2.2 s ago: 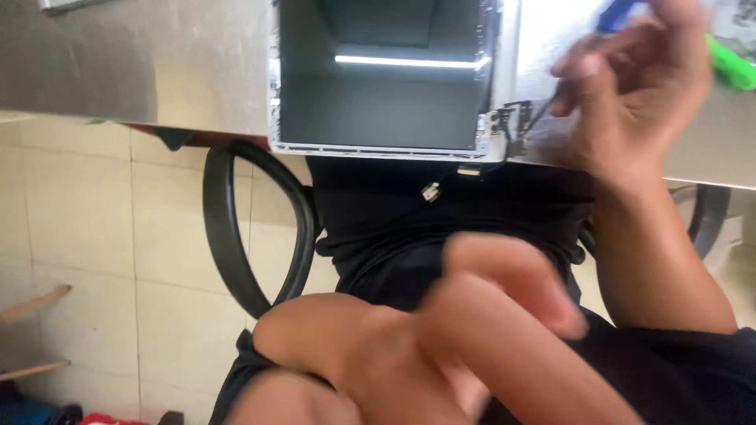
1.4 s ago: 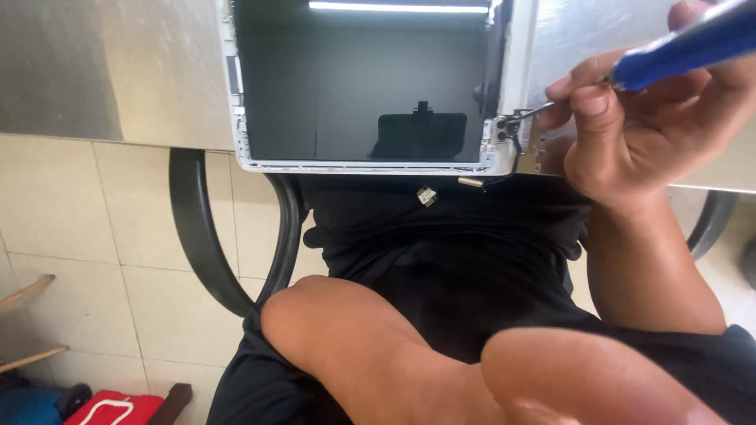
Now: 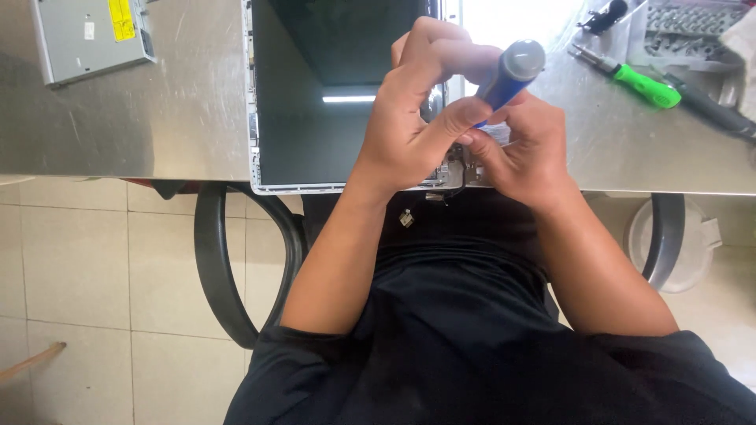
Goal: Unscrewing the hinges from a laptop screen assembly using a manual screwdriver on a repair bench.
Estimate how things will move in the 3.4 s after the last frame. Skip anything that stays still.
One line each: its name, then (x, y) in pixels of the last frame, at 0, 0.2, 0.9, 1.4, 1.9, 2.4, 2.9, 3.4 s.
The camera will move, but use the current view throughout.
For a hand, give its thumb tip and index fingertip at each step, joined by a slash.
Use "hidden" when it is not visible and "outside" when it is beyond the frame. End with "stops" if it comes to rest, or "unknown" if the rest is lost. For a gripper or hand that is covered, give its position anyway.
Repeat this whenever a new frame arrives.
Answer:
blue and grey screwdriver: (499, 94) (481, 95) (490, 87) (472, 80) (467, 81) (468, 94) (464, 78) (484, 75)
left hand: (482, 104)/(502, 68) (509, 117)/(464, 76) (484, 99)/(501, 58) (487, 97)/(483, 66) (471, 98)/(465, 72) (497, 129)/(459, 101) (490, 107)/(468, 76) (450, 86)/(462, 59)
right hand: (464, 130)/(476, 125) (463, 127)/(463, 135) (461, 128)/(458, 134) (456, 129)/(452, 109) (451, 133)/(456, 117) (439, 139)/(465, 130) (441, 131)/(455, 125) (454, 124)/(452, 126)

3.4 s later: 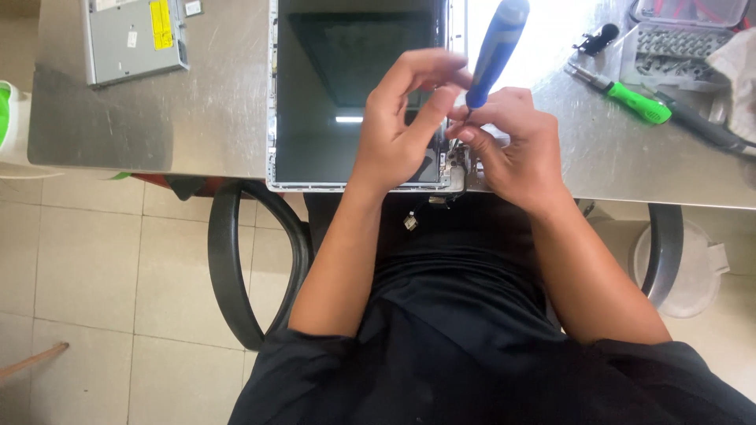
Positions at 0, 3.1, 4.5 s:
blue and grey screwdriver: (483, 83) (489, 88) (488, 115)
left hand: (450, 87)/(462, 64) outside/(566, 12) (487, 86)/(524, 55)
right hand: (455, 127)/(454, 129) (469, 133)/(482, 129) (459, 144)/(475, 139)

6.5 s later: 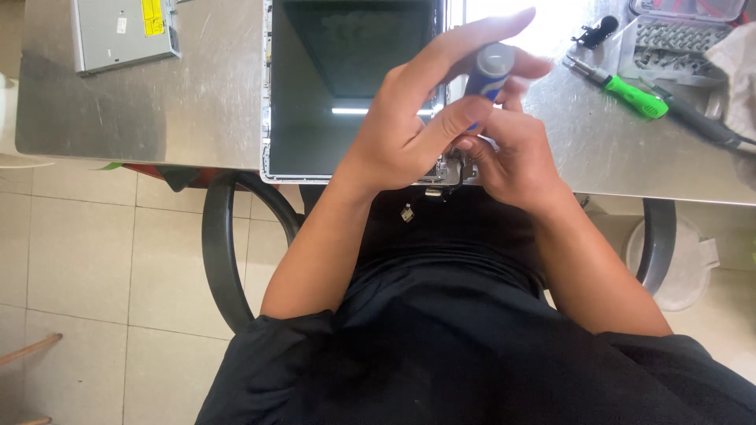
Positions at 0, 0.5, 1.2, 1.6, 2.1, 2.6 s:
blue and grey screwdriver: (481, 94) (483, 96) (482, 94) (472, 82) (483, 86) (532, 75)
left hand: (486, 95)/(519, 17) (477, 76)/(518, 13) (506, 101)/(505, 39) (423, 102)/(437, 93) (437, 163)/(438, 151) (443, 163)/(442, 151)
right hand: (461, 135)/(460, 143) (463, 132)/(457, 131) (448, 138)/(458, 122) (460, 125)/(453, 131) (461, 130)/(447, 106) (480, 118)/(473, 92)

